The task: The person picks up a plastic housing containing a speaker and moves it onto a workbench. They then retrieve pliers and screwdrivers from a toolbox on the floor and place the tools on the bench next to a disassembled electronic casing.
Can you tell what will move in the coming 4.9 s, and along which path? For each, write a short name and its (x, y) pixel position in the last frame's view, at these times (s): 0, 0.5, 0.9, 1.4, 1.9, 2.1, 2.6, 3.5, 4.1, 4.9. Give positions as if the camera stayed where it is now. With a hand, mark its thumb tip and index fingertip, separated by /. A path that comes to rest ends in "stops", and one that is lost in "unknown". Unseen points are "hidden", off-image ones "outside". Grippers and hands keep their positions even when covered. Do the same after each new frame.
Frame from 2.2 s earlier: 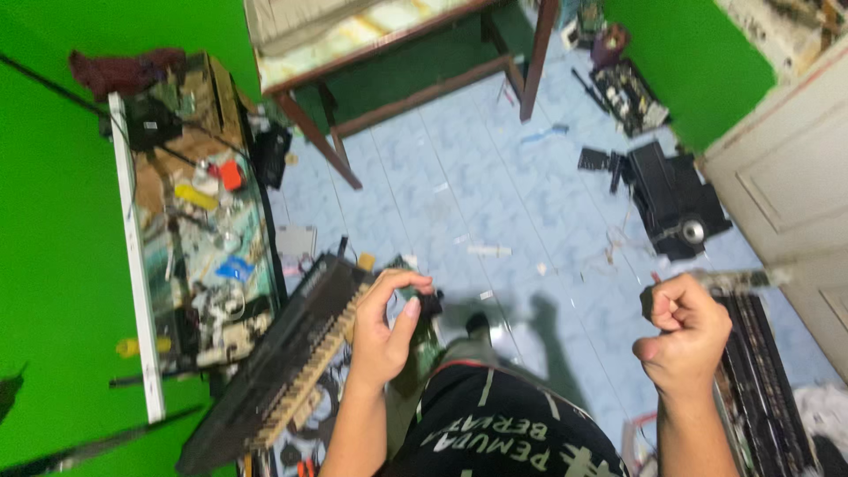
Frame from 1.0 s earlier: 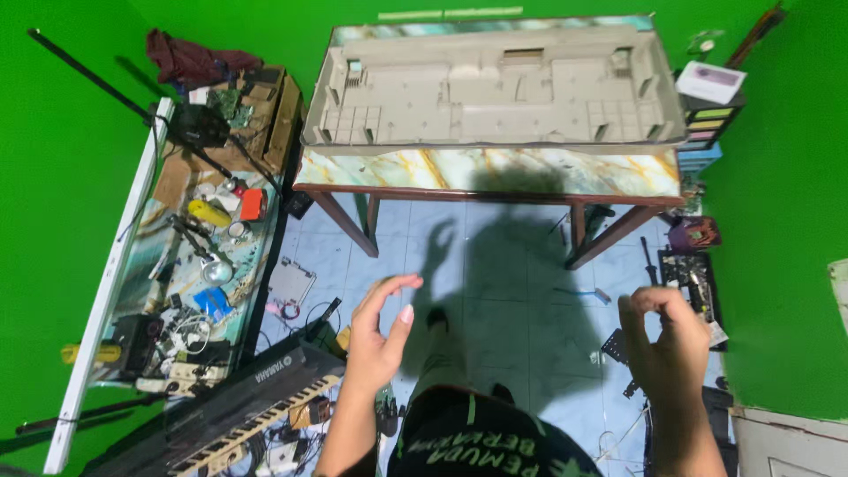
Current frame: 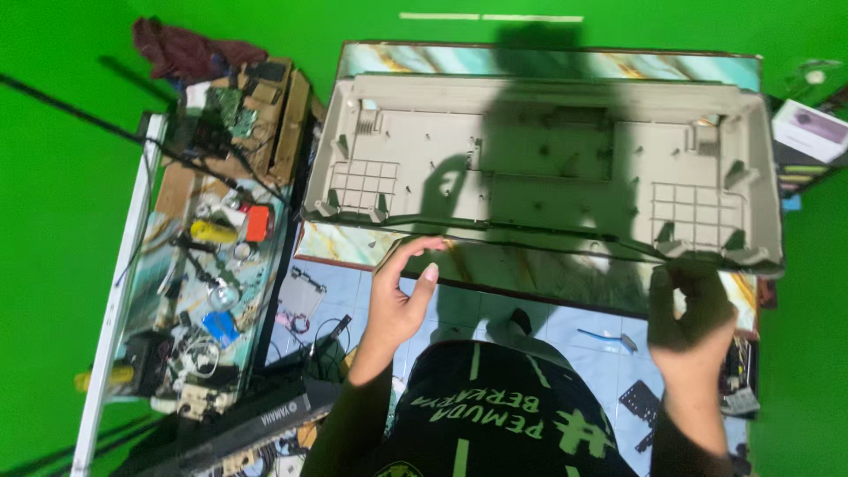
beige plastic keyboard casing: (541, 170) (541, 170) (543, 158) (539, 165) (548, 182) (549, 180) (559, 182) stops
left hand: (434, 269)/(435, 241) (441, 205)/(441, 190) (479, 247)/(481, 218) (465, 241)/(475, 225) (465, 253)/(475, 235) (467, 261)/(478, 235) (511, 209)/(515, 173) (637, 390)/(676, 380) outside outside
right hand: (662, 275)/(664, 276) (636, 213)/(639, 199) (553, 252)/(556, 225) (546, 253)/(549, 229) (547, 266)/(550, 242) (550, 270)/(551, 245) (631, 247)/(638, 223) outside outside outside

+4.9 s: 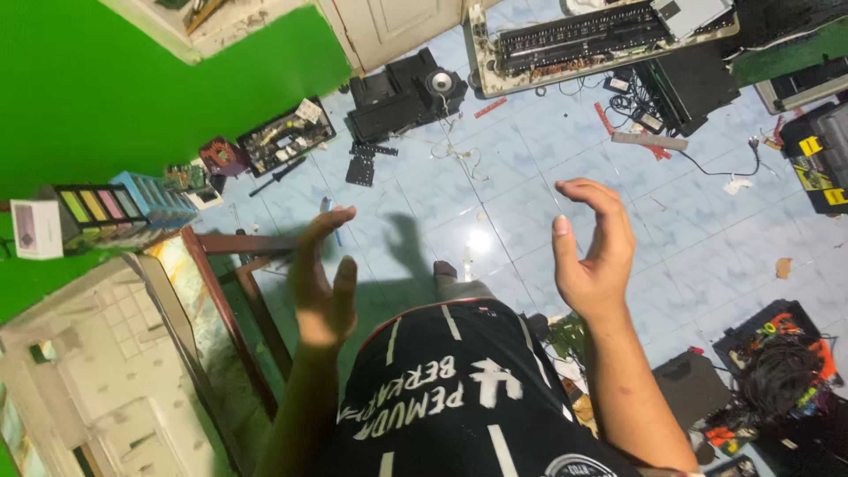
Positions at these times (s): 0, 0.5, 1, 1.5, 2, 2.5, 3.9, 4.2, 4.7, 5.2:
black L-shaped speaker housing: (404, 101) (404, 101) (404, 101) (404, 101) (404, 101) (412, 101) (467, 49) (467, 52) (402, 63) (395, 107)
round silver-cone speaker: (441, 82) (441, 82) (441, 82) (441, 82) (441, 82) (441, 82) hidden hidden (439, 50) (430, 93)
left hand: (351, 256)/(340, 218) (386, 187)/(380, 153) (317, 39)/(322, 21) (353, 54)/(341, 49) (370, 116)/(347, 110) (356, 109)/(346, 100) (478, 45)/(468, 24) (476, 41)/(468, 23) (379, 57)/(374, 55) (349, 131)/(335, 131)
right hand: (561, 217)/(570, 193) (614, 176)/(624, 150) (511, 29)/outside (459, 40)/(463, 25) (453, 90)/(466, 84) (460, 85)/(464, 86) (482, 46)/(483, 50) (483, 51)/(483, 57) (406, 74)/(405, 53) (419, 101)/(422, 94)

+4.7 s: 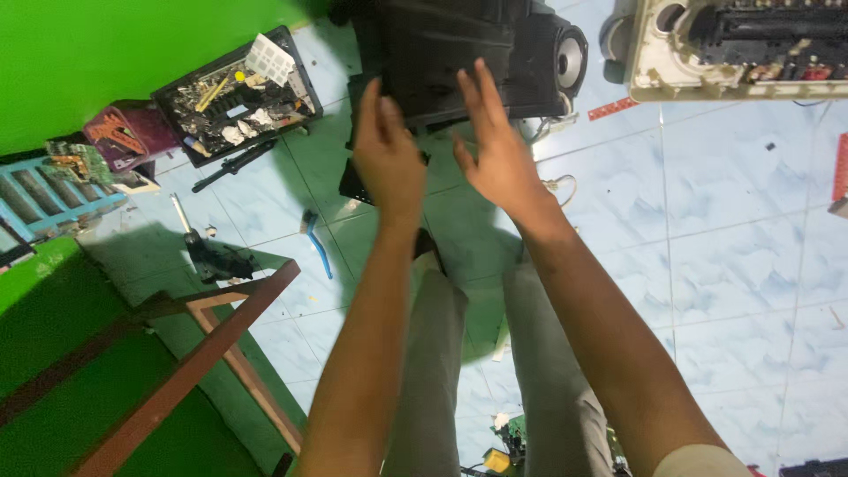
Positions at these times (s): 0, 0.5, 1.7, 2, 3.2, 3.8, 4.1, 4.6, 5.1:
black L-shaped speaker housing: (457, 60) (433, 78) (443, 78) (443, 78) (448, 75) (453, 80) (455, 77) (462, 66) (474, 82)
round silver-cone speaker: (568, 61) (511, 71) (515, 63) (515, 63) (517, 68) (523, 74) (531, 71) (533, 72) (547, 93)
left hand: (388, 97)/(376, 74) (335, 141)/(308, 135) (440, 188)/(443, 199) (429, 190)/(424, 218) (494, 122)/(480, 79) (498, 129)/(483, 87) (478, 129)/(455, 104) (367, 107)/(320, 102) (322, 117)/(316, 119)
right hand: (460, 139)/(467, 74) (482, 158)/(493, 132) (531, 154)/(540, 179) (529, 157)/(526, 175) (528, 100)/(559, 73) (544, 91)/(550, 91) (551, 94)/(556, 92) (552, 81)/(597, 70) (565, 106)/(591, 100)

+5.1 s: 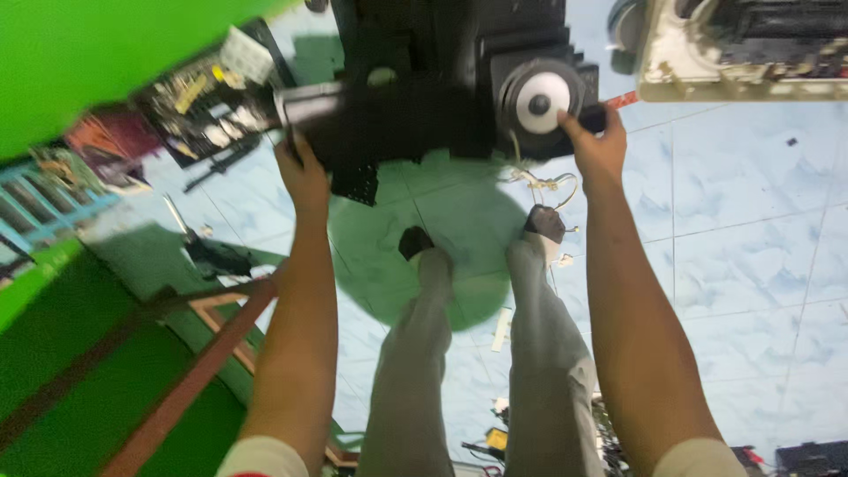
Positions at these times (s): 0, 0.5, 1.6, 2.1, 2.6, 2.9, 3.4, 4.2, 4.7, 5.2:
black L-shaped speaker housing: (457, 93) outside hidden outside outside outside outside outside outside outside
round silver-cone speaker: (539, 103) outside hidden outside outside outside outside outside outside outside
left hand: (296, 132)/(291, 131) outside/(139, 457) outside outside outside outside outside outside outside outside
right hand: (560, 113)/(590, 102) (781, 476)/outside unknown

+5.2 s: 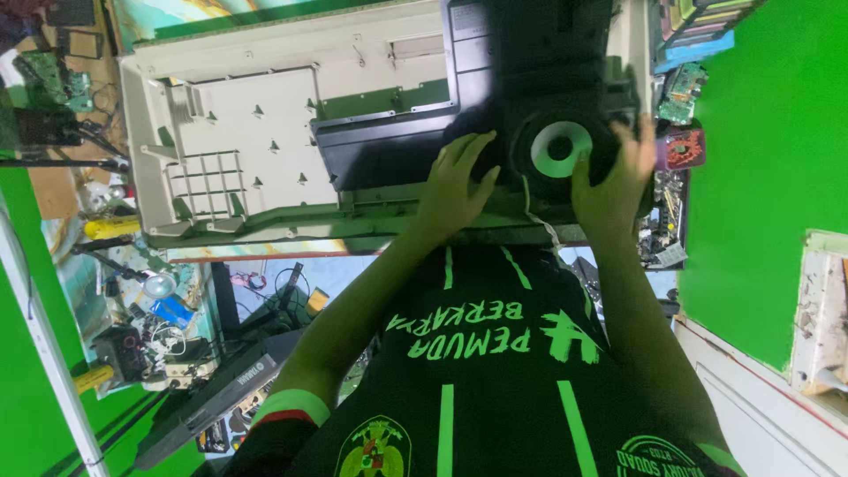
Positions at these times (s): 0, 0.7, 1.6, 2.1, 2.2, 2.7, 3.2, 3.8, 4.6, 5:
black L-shaped speaker housing: (497, 106) (503, 109) (489, 116) (504, 116) (503, 115) (508, 124) (521, 114) (510, 135) stops
round silver-cone speaker: (560, 148) (545, 154) (562, 155) (571, 153) (571, 153) (571, 153) (571, 153) (580, 153) (577, 191) (588, 212)
left hand: (497, 173)/(492, 134) (334, 159)/(301, 131) (386, 161)/(333, 126) (497, 187)/(496, 162) (510, 189)/(509, 159) (531, 179)/(519, 138) (557, 160)/(557, 116) (586, 134)/(570, 119) (567, 231)/(557, 222) (577, 277)/(588, 269)
right hand: (589, 157)/(619, 126) (424, 147)/(421, 110) (578, 157)/(603, 132) (614, 150)/(619, 146) (614, 153)/(619, 142) (622, 152)/(642, 160) (628, 144)/(639, 126) (635, 128)/(637, 116) (681, 184)/(617, 182) (675, 177)/(638, 205)

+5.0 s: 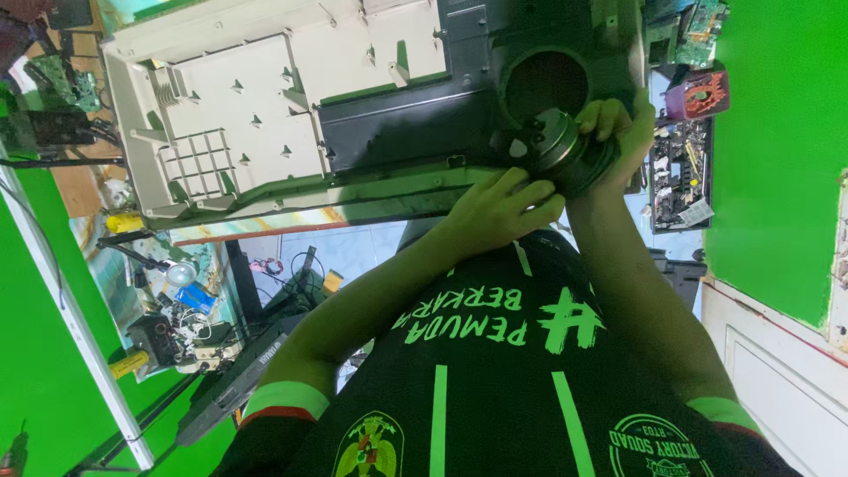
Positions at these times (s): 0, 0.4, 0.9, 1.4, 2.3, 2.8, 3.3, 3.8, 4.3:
round silver-cone speaker: (563, 148) (555, 106) (545, 100) (549, 94) stops
left hand: (547, 214)/(555, 204) (522, 106)/(509, 87) (523, 85)/(503, 63) (533, 116)/(495, 79) (526, 121)/(514, 66) (528, 131)/(522, 79) (429, 127)/(431, 122) (387, 154)/(386, 167) (493, 181)/(502, 167)
right hand: (650, 93)/(609, 130) (589, 84)/(604, 71) (573, 75)/(590, 66) (555, 98)/(597, 61) (543, 106)/(559, 66) (537, 105)/(554, 65) (573, 113)/(574, 126) (527, 111)/(528, 131) (664, 228)/(672, 216)

